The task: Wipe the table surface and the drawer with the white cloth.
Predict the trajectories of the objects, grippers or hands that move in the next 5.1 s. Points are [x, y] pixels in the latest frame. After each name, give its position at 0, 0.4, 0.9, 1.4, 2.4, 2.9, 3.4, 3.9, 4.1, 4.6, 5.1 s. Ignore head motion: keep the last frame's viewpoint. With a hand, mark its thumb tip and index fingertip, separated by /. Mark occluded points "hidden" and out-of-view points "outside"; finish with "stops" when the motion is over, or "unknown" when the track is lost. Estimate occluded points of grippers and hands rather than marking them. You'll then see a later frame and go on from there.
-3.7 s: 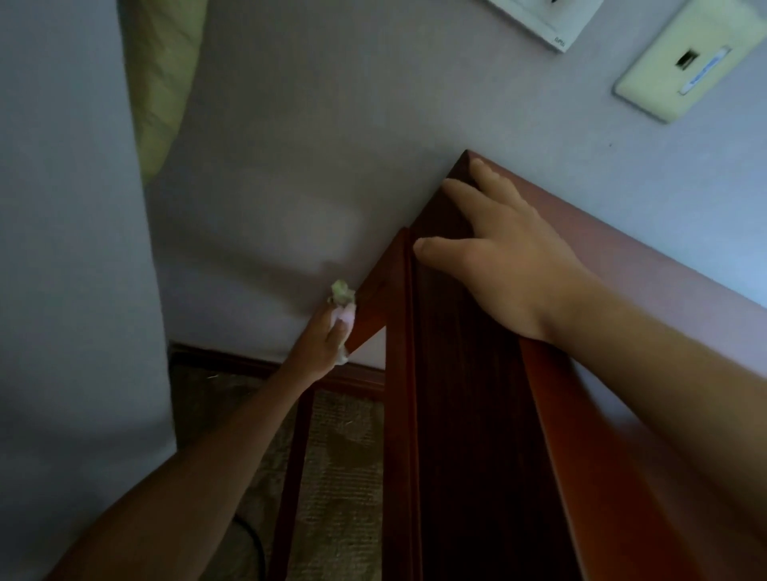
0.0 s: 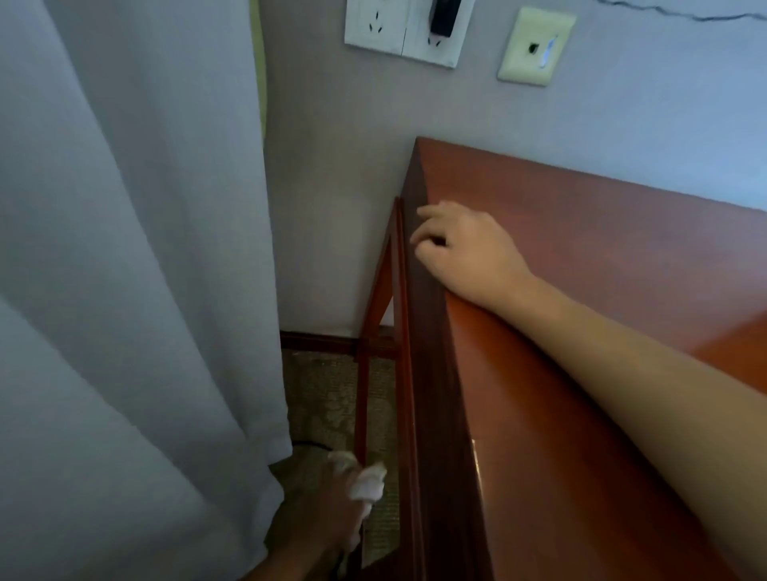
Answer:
white cloth with pastel pattern: [363, 483] [448, 210] [590, 235] [575, 201] outside outside outside outside outside outside outside
left hand: [373, 486]/[368, 450] [462, 245]/[464, 181] [611, 221]/[599, 167] [567, 244]/[542, 212] outside outside outside outside outside outside outside
right hand: [422, 247]/[412, 246] [532, 320]/[513, 283] [570, 257]/[571, 251] [585, 226]/[577, 204] outside outside outside outside outside outside outside

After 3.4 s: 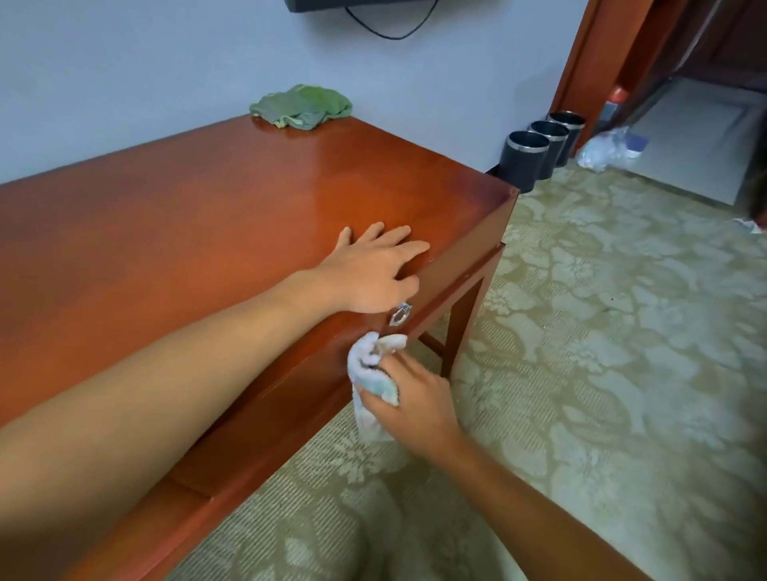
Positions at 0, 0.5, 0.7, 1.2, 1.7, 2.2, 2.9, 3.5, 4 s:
white cloth with pastel pattern: [373, 377] [494, 261] [486, 275] [506, 256] [487, 311] [485, 295] [476, 322] [464, 355] [490, 318]
left hand: [416, 275]/[427, 239] [470, 244]/[470, 200] [477, 246]/[479, 198] [505, 213]/[508, 181] [499, 224]/[509, 182] [486, 265]/[501, 234] [481, 294]/[497, 265] [476, 317]/[495, 289] [549, 197]/[533, 175]
right hand: [360, 387]/[369, 368] [497, 264]/[500, 244] [491, 277]/[490, 276] [510, 264]/[513, 247] [491, 313]/[488, 289] [494, 308]/[491, 286] [471, 320]/[471, 310] [467, 347]/[461, 340] [479, 289]/[478, 305]

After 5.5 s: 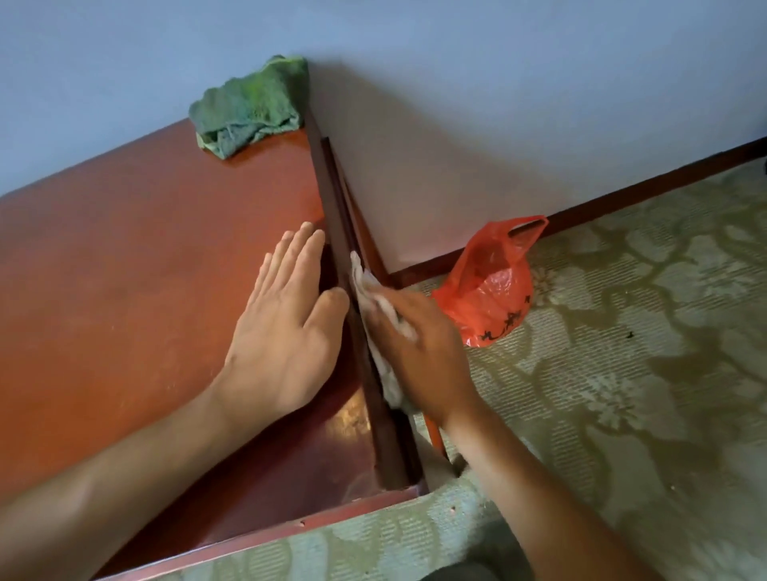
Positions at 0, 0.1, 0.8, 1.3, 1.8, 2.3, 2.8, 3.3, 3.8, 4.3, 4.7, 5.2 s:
white cloth with pastel pattern: [380, 323] [385, 375] [382, 436] [368, 304] [346, 223] [357, 280] [328, 147] [327, 138] [332, 173] [350, 187] [358, 228] [360, 215]
left hand: [332, 287]/[319, 220] [324, 284]/[317, 223] [347, 276]/[323, 223] [350, 281]/[325, 219] [348, 277]/[324, 214] [327, 210]/[317, 170] [330, 194]/[302, 150] [322, 187]/[307, 148] [333, 200]/[308, 149] [327, 204]/[306, 151] [330, 205]/[307, 152] [346, 211]/[330, 153]
right hand: [372, 306]/[362, 287] [384, 400]/[369, 361] [396, 460]/[373, 429] [371, 312]/[359, 271] [338, 184]/[327, 179] [366, 297]/[351, 252] [317, 119]/[311, 103] [324, 135]/[315, 115] [342, 196]/[326, 162] [349, 163]/[340, 155] [351, 202]/[346, 182] [354, 190]/[347, 171]

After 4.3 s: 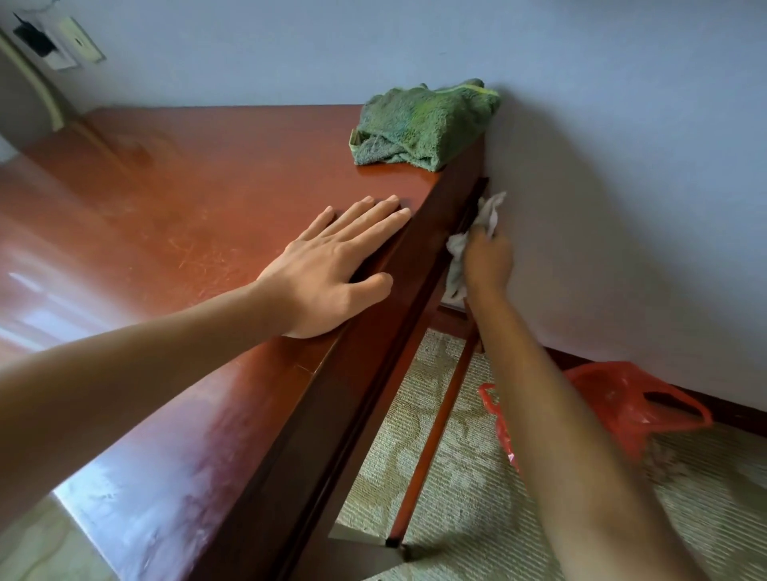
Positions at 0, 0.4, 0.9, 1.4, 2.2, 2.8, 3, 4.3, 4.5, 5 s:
white cloth with pastel pattern: [470, 243] [443, 291] [460, 277] [477, 280] [473, 332] [462, 267] [478, 279] [467, 314] [469, 364] [410, 470]
left hand: [389, 272]/[410, 205] [390, 275]/[411, 206] [404, 289]/[440, 215] [412, 281]/[419, 287] [420, 288]/[436, 282] [426, 289]/[444, 283] [414, 283]/[428, 286] [438, 328]/[436, 272] [412, 382]/[416, 328] [397, 428]/[402, 382]
right hand: [481, 221]/[482, 205] [451, 263]/[465, 239] [469, 250]/[478, 225] [490, 252]/[472, 262] [484, 310]/[484, 303] [462, 259]/[469, 243] [469, 273]/[495, 241] [463, 297]/[456, 291] [459, 368]/[452, 353] [406, 482]/[398, 474]

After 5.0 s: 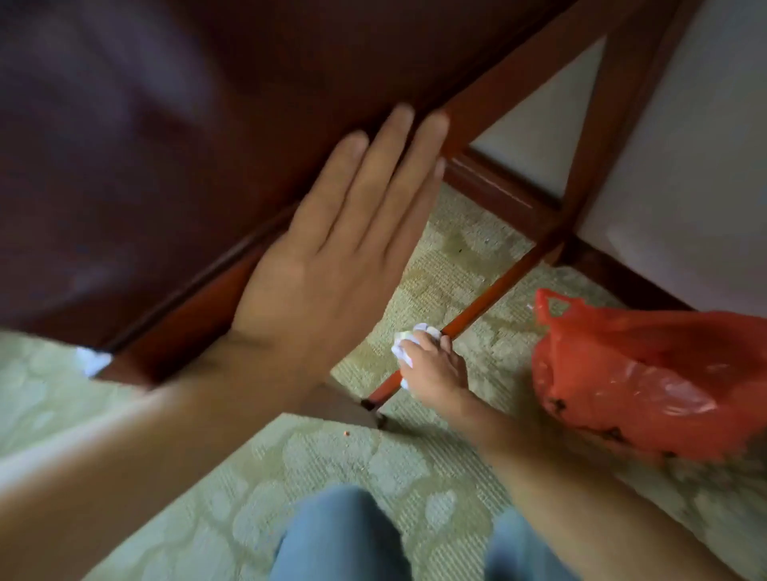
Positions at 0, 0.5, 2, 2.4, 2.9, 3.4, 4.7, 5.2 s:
white cloth with pastel pattern: [412, 347] [399, 368] [524, 256] [572, 219] [574, 240] [611, 149] [481, 25] outside
left hand: [398, 234]/[434, 150] [357, 404]/[332, 405] [477, 327]/[485, 285] [508, 308]/[515, 260] [507, 311]/[515, 258] [510, 311]/[516, 259] [87, 147]/outside outside
right hand: [404, 356]/[399, 347] [389, 381]/[382, 367] [526, 280]/[515, 249] [591, 199]/[592, 201] [597, 214]/[599, 214] [646, 121]/[639, 107] outside outside

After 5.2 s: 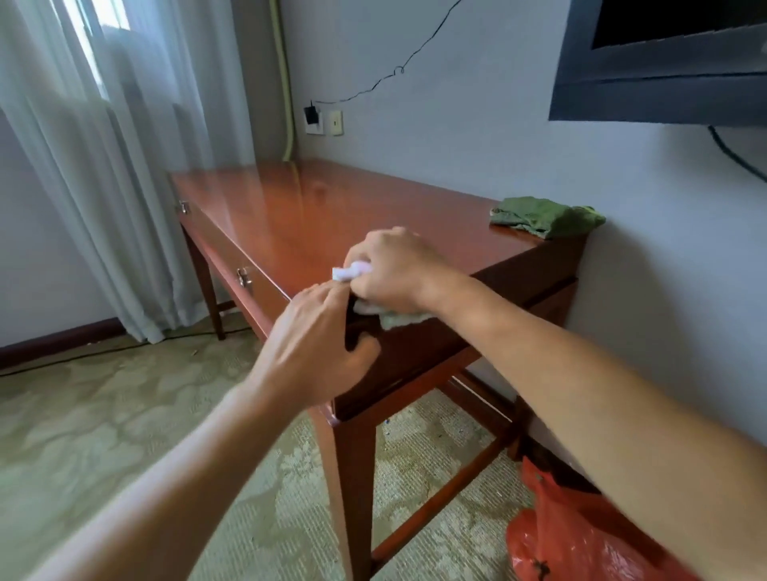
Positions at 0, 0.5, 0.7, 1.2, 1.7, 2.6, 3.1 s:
white cloth with pastel pattern: [374, 297] [336, 282] [401, 265] [401, 166] [378, 142] [481, 164] [473, 236]
left hand: [364, 334]/[352, 317] [299, 294]/[321, 277] [292, 284]/[309, 275] [348, 183]/[363, 152] [382, 129]/[355, 115] [418, 191]/[443, 172] [484, 217]/[482, 221]
right hand: [356, 279]/[346, 279] [352, 297]/[353, 258] [394, 277]/[428, 263] [399, 90]/[402, 194] [405, 143]/[410, 158] [506, 172]/[509, 156] [521, 226]/[526, 233]

